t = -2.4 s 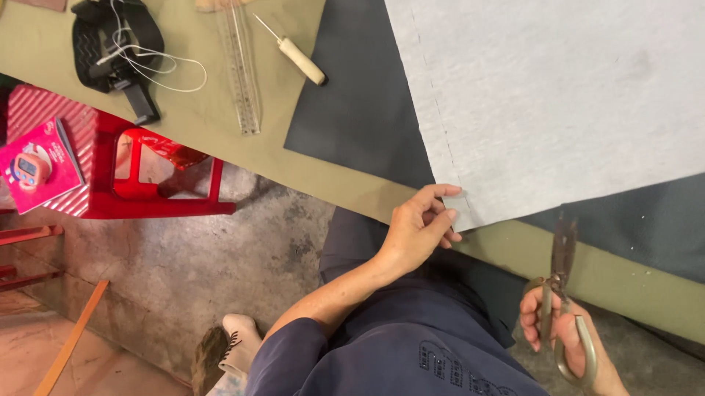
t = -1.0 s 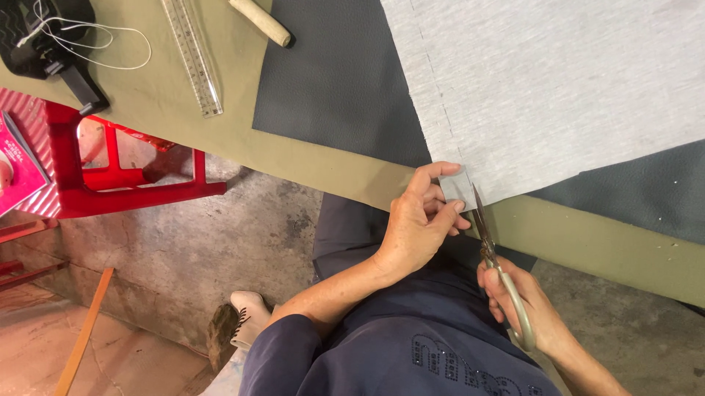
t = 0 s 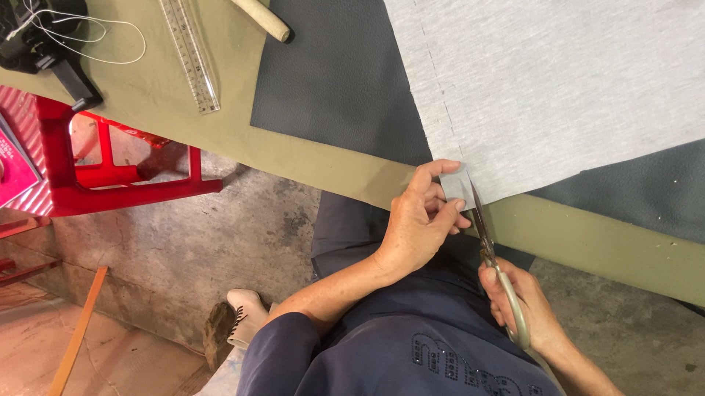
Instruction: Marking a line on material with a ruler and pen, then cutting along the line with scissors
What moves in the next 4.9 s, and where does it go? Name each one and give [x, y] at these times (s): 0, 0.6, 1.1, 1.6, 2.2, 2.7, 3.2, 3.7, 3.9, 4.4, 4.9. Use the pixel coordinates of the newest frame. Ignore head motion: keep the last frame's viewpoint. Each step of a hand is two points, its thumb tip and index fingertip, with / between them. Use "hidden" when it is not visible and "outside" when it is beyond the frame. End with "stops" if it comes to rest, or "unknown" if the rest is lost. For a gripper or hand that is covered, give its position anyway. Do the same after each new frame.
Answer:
large metal scissors: [488, 255] [487, 251] [487, 251] [484, 246] [484, 247] [491, 252] [483, 239] [486, 241] [484, 241] [488, 244] [491, 245]
light gray fabric sheet with dashed line: [556, 88] [553, 87] [549, 87] [546, 85] [545, 82] [550, 83] [550, 82] [558, 74] [559, 73] stops
left hand: [460, 202]/[458, 169] [459, 203]/[449, 164] [459, 204]/[449, 164] [459, 203]/[449, 163] [457, 202]/[447, 162] [461, 199]/[448, 160] [455, 197]/[446, 159] [457, 198]/[446, 167] [456, 198]/[446, 166] [461, 200]/[448, 168] [465, 203]/[452, 170]
right hand: [486, 268]/[486, 289] [486, 271]/[485, 287] [486, 268]/[487, 288] [483, 260]/[483, 282] [487, 282]/[467, 271] [527, 296]/[478, 289] [498, 273]/[476, 283] [488, 257]/[480, 285] [488, 257]/[483, 286] [494, 264]/[488, 291] [508, 291]/[481, 295]

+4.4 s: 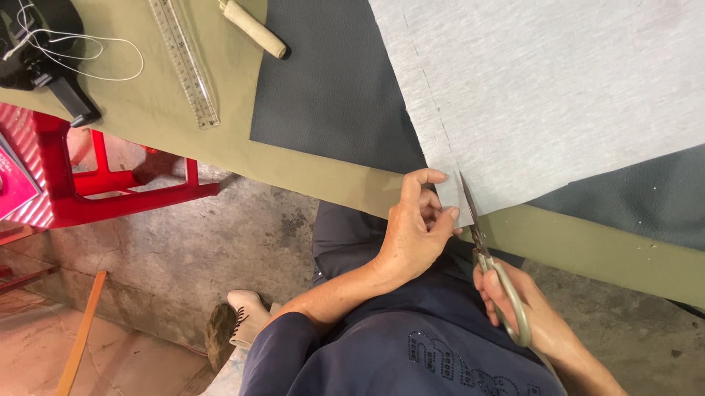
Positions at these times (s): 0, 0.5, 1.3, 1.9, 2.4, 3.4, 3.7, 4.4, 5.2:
light gray fabric sheet with dashed line: [551, 92] [548, 92] [547, 95] [562, 67] [588, 58] [557, 80] [555, 83] stops
left hand: [454, 211]/[442, 181] [459, 214]/[446, 183] [457, 215]/[448, 185] [460, 193]/[443, 156] [458, 191]/[443, 157] [459, 192]/[443, 165] stops
right hand: [487, 271]/[481, 295] [500, 298]/[475, 299] [492, 269]/[475, 281] [490, 267]/[481, 281] [481, 264]/[471, 277] [493, 269]/[473, 277] [495, 271]/[475, 278] [484, 260]/[488, 283] [485, 261]/[487, 284]

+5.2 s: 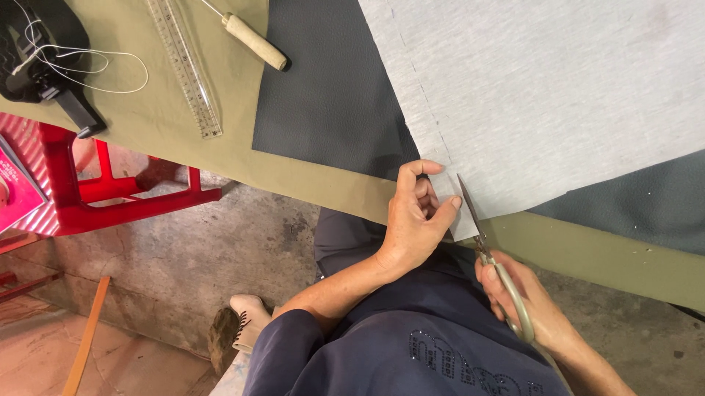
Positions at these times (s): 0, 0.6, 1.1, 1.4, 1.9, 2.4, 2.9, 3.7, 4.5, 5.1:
light gray fabric sheet with dashed line: [544, 97] [541, 96] [543, 91] [538, 90] [534, 93] [533, 95] [532, 94] [530, 94] stops
left hand: [457, 201]/[439, 174] [457, 199]/[439, 174] [449, 193]/[431, 167] [450, 196]/[432, 170] [449, 195]/[431, 171] [449, 189]/[430, 157] [449, 193]/[430, 166] [448, 184]/[425, 148] [446, 191]/[427, 161] [446, 190]/[426, 160]
right hand: [483, 266]/[486, 289] [484, 263]/[489, 285] [492, 262]/[482, 286] [485, 257]/[487, 286] [479, 257]/[482, 280] [484, 260]/[486, 284] [482, 257]/[482, 282] [483, 256]/[482, 281] [479, 252]/[485, 277] [476, 248]/[488, 278]

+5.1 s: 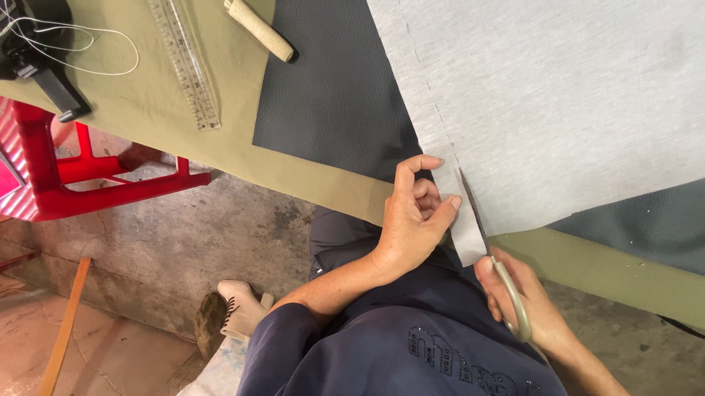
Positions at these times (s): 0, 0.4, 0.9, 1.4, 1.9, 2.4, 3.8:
large metal scissors: [489, 250] [495, 250] [491, 245] [489, 244] [491, 243] [490, 236] [487, 225]
left hand: [456, 200]/[438, 168] [454, 189]/[433, 157] [454, 192]/[434, 162] [452, 192]/[434, 161] [450, 180]/[429, 150] [452, 183]/[433, 153] [448, 169]/[426, 138]
right hand: [481, 257]/[489, 286] [491, 266]/[476, 279] [484, 257]/[486, 280] [479, 255]/[483, 277] [488, 257]/[479, 278] [483, 250]/[475, 264] [483, 235]/[487, 265]

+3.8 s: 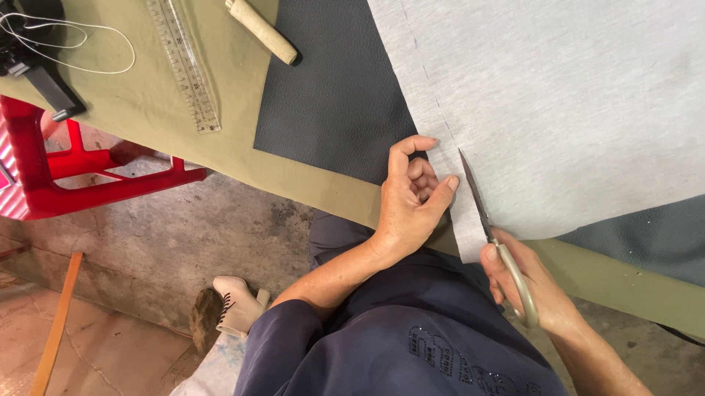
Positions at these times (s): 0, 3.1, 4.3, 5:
large metal scissors: [490, 234] [675, 269] [489, 273] [479, 246]
light gray fabric sheet with dashed line: [551, 111] [608, 154] [590, 160] [584, 147]
left hand: [454, 180]/[433, 148] [452, 192]/[468, 146] [455, 197]/[468, 156] [461, 201]/[446, 137]
right hand: [487, 245]/[489, 273] [680, 313]/[623, 273] [500, 294]/[473, 302] [482, 263]/[461, 276]

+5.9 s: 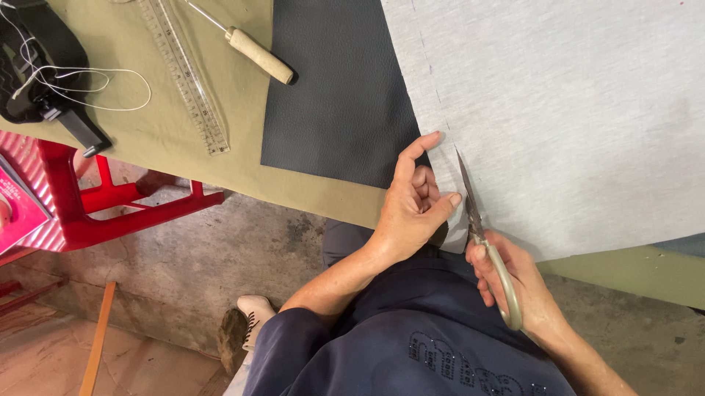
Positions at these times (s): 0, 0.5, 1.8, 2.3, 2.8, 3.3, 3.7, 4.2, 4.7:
large metal scissors: [477, 229] [478, 232] [477, 228] [477, 226] [475, 226] [478, 221] [476, 211] stops
light gray fabric sheet with dashed line: [560, 121] [559, 122] [560, 117] [558, 117] [558, 116] [559, 111] [553, 106] stops
left hand: [458, 197]/[437, 138] [452, 179]/[433, 136] [453, 179]/[435, 140] [454, 180]/[436, 140] [451, 179]/[435, 140] [447, 160]/[429, 122] [448, 161]/[430, 123] [446, 161]/[428, 123] [442, 148]/[424, 107]
right hand: [474, 245]/[473, 267] [485, 258]/[463, 264] [485, 251]/[464, 263] [476, 242]/[477, 267] [473, 239]/[474, 269] [486, 243]/[467, 259] [477, 230]/[478, 259] [472, 231]/[474, 259] [486, 232]/[466, 254]

